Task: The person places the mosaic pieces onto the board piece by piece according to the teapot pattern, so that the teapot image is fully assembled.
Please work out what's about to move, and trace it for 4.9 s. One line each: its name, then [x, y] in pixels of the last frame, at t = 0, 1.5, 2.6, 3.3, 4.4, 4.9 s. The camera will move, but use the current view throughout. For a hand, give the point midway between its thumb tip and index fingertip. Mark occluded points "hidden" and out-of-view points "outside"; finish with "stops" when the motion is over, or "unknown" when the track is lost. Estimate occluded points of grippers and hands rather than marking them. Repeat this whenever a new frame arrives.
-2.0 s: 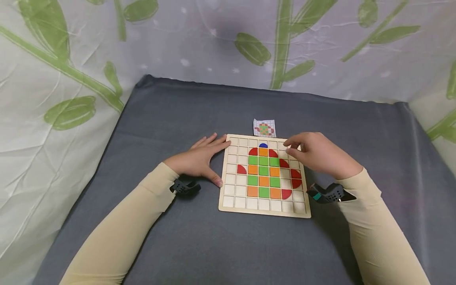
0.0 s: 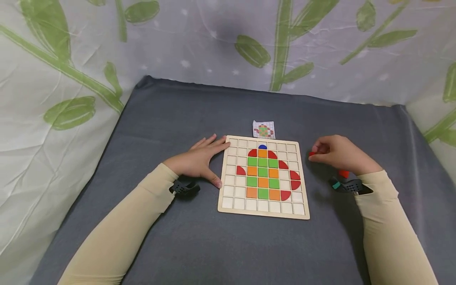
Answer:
red quarter-circle mosaic piece: [312, 154] [231, 170] stops
right hand: [304, 158] [224, 166] [225, 172] [259, 169] [327, 170] [328, 173]

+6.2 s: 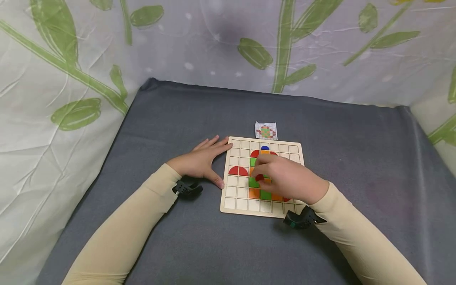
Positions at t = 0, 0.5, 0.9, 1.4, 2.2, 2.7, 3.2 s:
red quarter-circle mosaic piece: [259, 177] [239, 188] [240, 188] [239, 185] [241, 180] [243, 178] hidden
right hand: [251, 183] [234, 191] [233, 191] [233, 188] [238, 184] stops

